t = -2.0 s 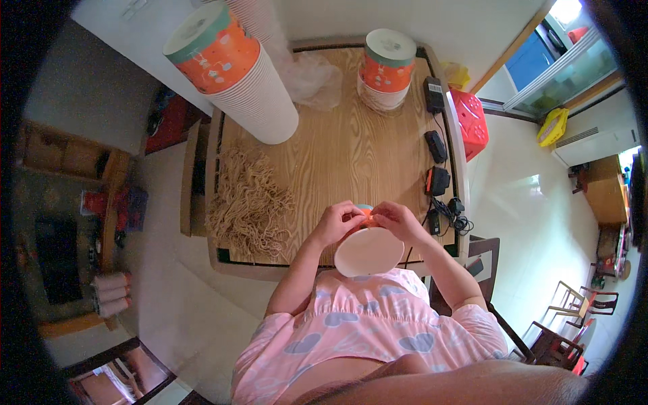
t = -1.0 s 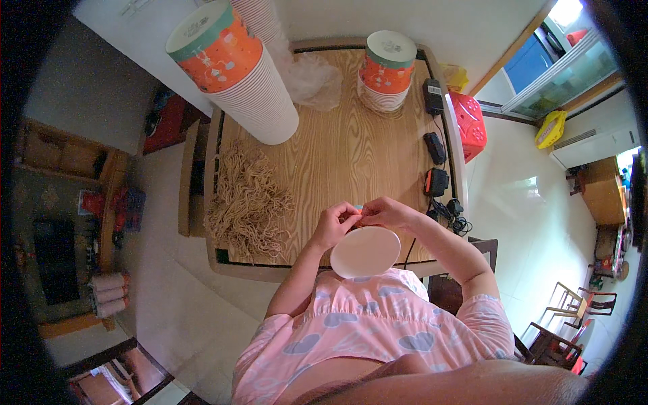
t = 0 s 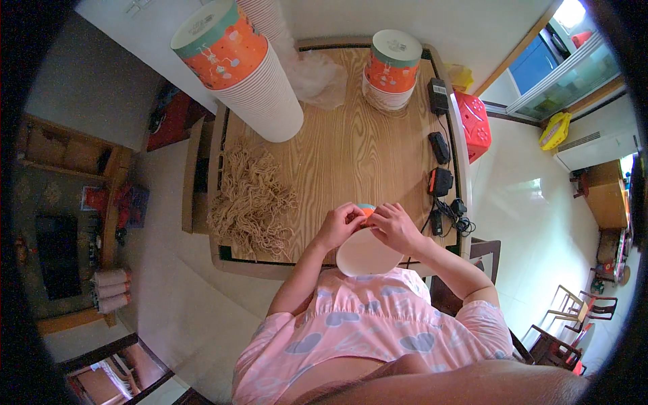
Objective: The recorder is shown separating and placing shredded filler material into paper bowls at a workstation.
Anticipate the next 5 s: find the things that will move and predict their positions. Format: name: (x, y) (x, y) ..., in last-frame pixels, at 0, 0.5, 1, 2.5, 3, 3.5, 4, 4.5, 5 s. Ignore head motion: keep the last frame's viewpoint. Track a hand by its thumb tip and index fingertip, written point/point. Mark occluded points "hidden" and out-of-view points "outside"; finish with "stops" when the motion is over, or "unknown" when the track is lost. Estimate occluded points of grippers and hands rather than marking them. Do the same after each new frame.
orange paper bucket with white interior: (370, 247) (369, 248) (367, 225) (355, 236) stops
piece of brown twine: hidden hidden (366, 197) (391, 179) (360, 234) (363, 224) (360, 217) (363, 213) (354, 207)
left hand: (364, 218)/(360, 216) (364, 214)/(360, 213) (351, 205)/(348, 201) (328, 219)/(326, 215) (350, 221)/(357, 218) (362, 231)/(362, 227) (357, 228)/(358, 220) (362, 216)/(360, 218) (355, 213)/(354, 213)
right hand: (375, 230)/(370, 221) (374, 227)/(371, 217) (392, 203)/(388, 194) (395, 184)/(400, 181) (367, 245)/(370, 239) (368, 220)/(364, 214) (365, 215)/(366, 215) (365, 210)/(367, 214) (363, 207)/(356, 198)

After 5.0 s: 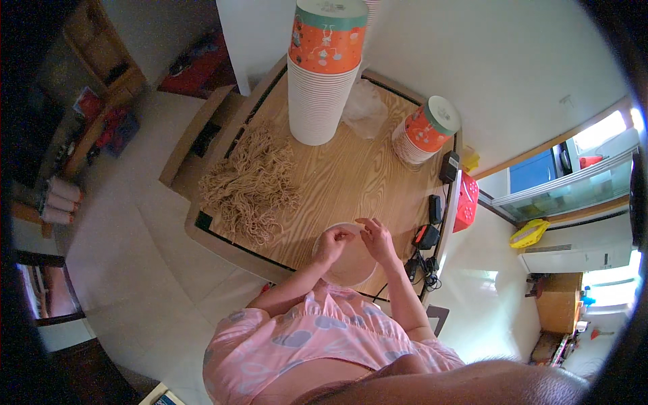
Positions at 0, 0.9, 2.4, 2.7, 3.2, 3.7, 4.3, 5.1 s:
orange paper bucket with white interior: (346, 255) (332, 251) (331, 250) (333, 248) (329, 254) (353, 259) (351, 265) (347, 264)
left hand: (352, 235)/(350, 235) (348, 234)/(347, 236) (352, 236)/(350, 237) (358, 237)/(353, 231) (358, 227)/(355, 224) (357, 223)/(353, 223) (354, 221)/(353, 224) (345, 225)/(346, 225)
right hand: (364, 232)/(361, 222) (362, 245)/(360, 231) (362, 232)/(358, 233) (366, 227)/(364, 228) (364, 234)/(370, 229) (367, 234)/(368, 233) (354, 237)/(356, 233) (358, 231)/(359, 229)

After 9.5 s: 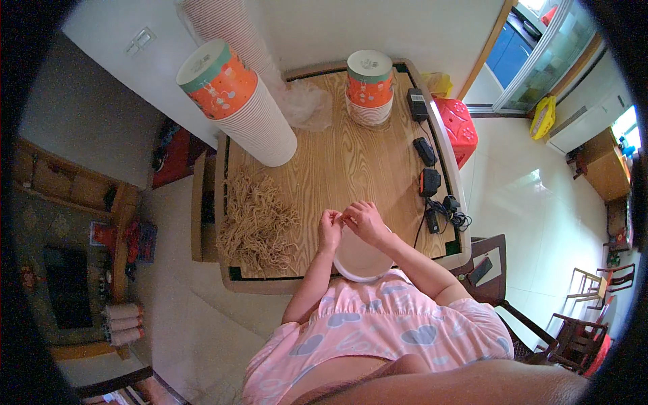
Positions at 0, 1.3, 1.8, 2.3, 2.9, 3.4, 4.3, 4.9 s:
piece of brown twine: (341, 218) (361, 236) stops

